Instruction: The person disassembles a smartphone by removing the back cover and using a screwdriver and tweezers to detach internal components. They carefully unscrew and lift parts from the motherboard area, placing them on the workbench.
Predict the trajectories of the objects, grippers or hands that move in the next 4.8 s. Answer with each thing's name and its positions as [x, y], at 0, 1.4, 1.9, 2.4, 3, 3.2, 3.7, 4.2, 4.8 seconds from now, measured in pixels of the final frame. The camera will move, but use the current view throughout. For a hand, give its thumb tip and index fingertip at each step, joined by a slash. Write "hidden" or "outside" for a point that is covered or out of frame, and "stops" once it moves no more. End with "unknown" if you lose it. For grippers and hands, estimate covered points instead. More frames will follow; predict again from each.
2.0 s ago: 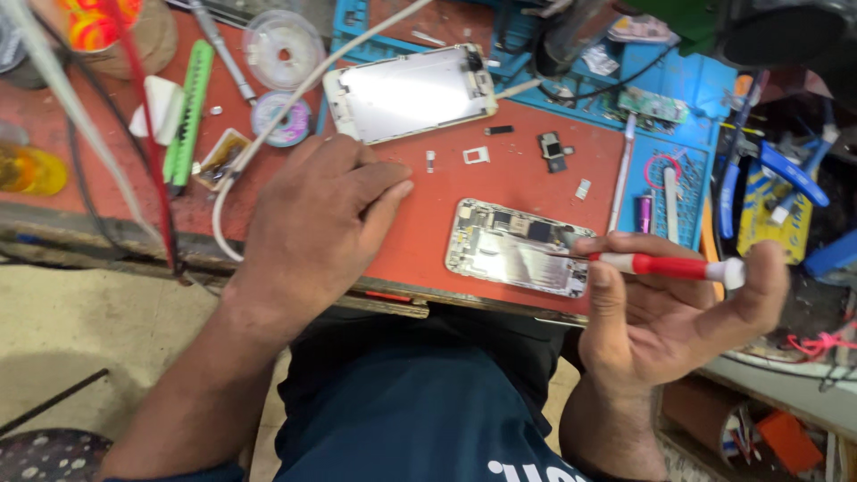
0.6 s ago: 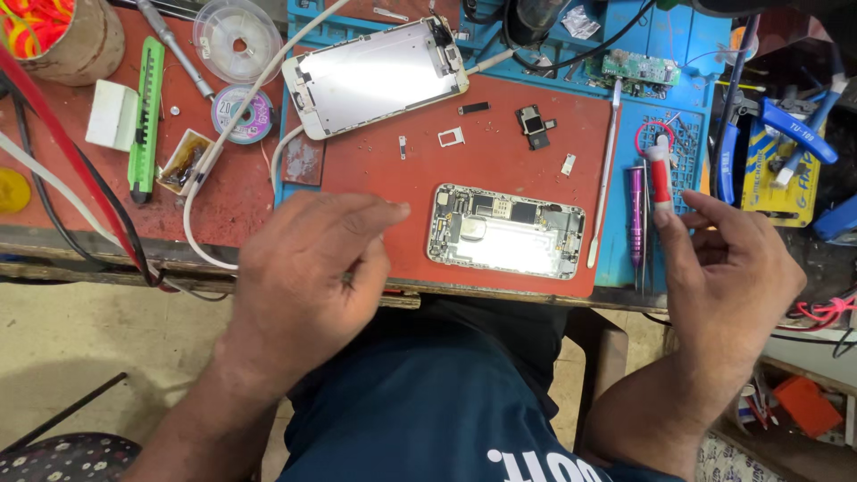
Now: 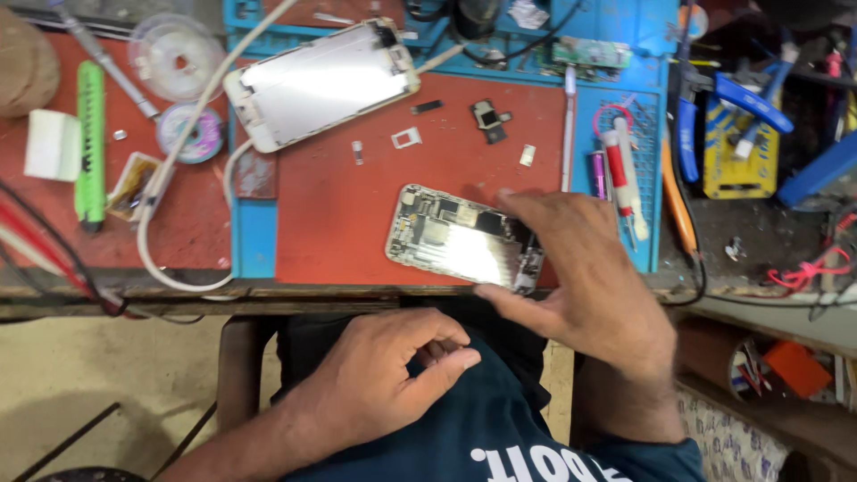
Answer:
opened smartphone body: [463, 238] [452, 330] [452, 337] [453, 340] [454, 340] [454, 344] [450, 344] stops
metal tweezers: [621, 204] [621, 204] [632, 303] [552, 336] [544, 338] [542, 337] [547, 331] [532, 324] [550, 328]
left hand: [466, 364]/[459, 344] [452, 305]/[435, 252] [457, 306]/[456, 257] [455, 303]/[456, 262] [457, 305]/[457, 261] [455, 304]/[457, 261] [454, 304]/[460, 262] [453, 298]/[458, 260] [448, 292]/[456, 264]
right hand: [485, 294]/[507, 192] [618, 229]/[633, 218] [575, 264]/[591, 255] [502, 315]/[531, 320] [497, 313]/[521, 320] [498, 314]/[520, 321] [501, 310]/[527, 314] [485, 306]/[510, 309] [506, 310]/[533, 314]

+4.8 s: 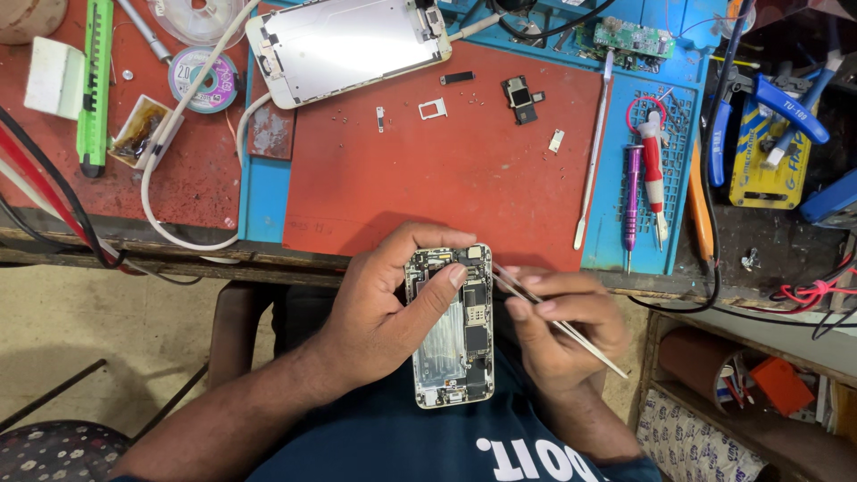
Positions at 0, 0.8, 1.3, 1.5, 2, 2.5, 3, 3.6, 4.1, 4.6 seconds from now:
opened smartphone body: [450, 325] [455, 317] [455, 326] [456, 329] [451, 332] [450, 330] [459, 303] [491, 254] stops
metal tweezers: [558, 321] [549, 328] [550, 311] [551, 308] [549, 306] [563, 304] [561, 331] [512, 322] [504, 301] [509, 303]
left hand: [459, 276]/[469, 248] [461, 277]/[469, 245] [462, 277]/[475, 249] [460, 278]/[477, 252] [456, 279]/[474, 257] [461, 287]/[470, 236] [445, 273]/[456, 216] [461, 296]/[433, 192] [453, 292]/[432, 190] [452, 287]/[432, 188]
right hand: [514, 299]/[542, 306] [500, 297]/[524, 304] [513, 292]/[538, 300] [516, 294]/[541, 297] [513, 295]/[539, 293] [524, 294]/[549, 286] [515, 306]/[540, 302] [465, 296]/[482, 287] [464, 275]/[475, 271] [462, 276]/[476, 270]

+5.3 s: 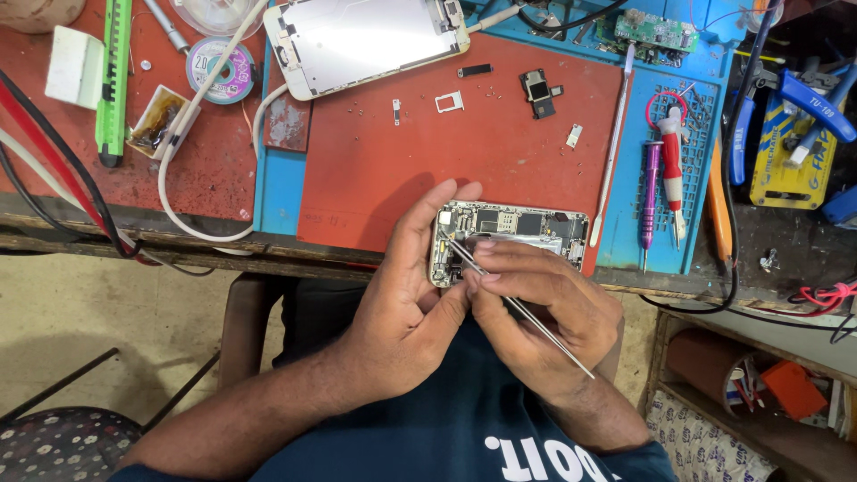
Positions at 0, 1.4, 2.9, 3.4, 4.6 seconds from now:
opened smartphone body: [509, 248] [512, 248] [511, 251] [516, 260] [470, 354]
metal tweezers: [521, 309] [517, 301] [579, 318] [666, 311] [556, 354]
left hand: [465, 284]/[451, 184] [468, 285]/[454, 186] [468, 283]/[456, 188] [467, 282]/[465, 187] [474, 309]/[499, 267]
right hand: [468, 282]/[487, 275] [474, 272]/[490, 265] [525, 291]/[552, 293] [618, 270]/[652, 276] [509, 337]/[526, 339]

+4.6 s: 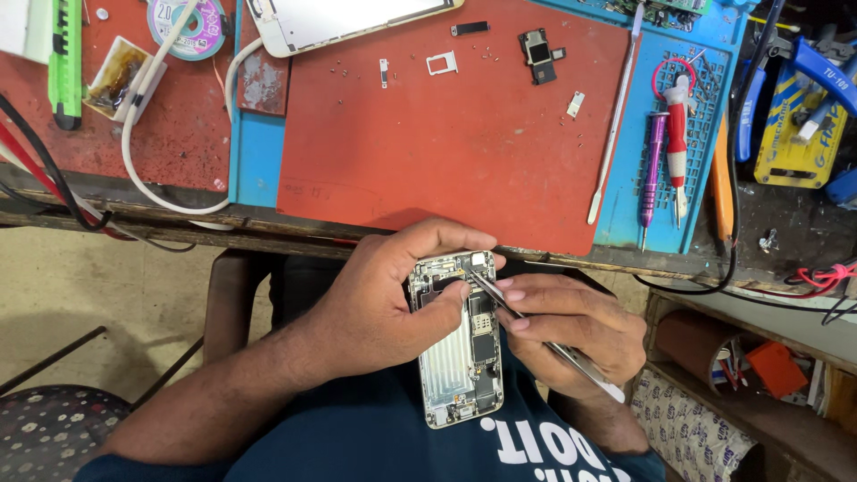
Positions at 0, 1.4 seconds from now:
metal tweezers: [548, 337] [554, 318]
right hand: [499, 320]/[517, 322] [506, 292]/[525, 291]

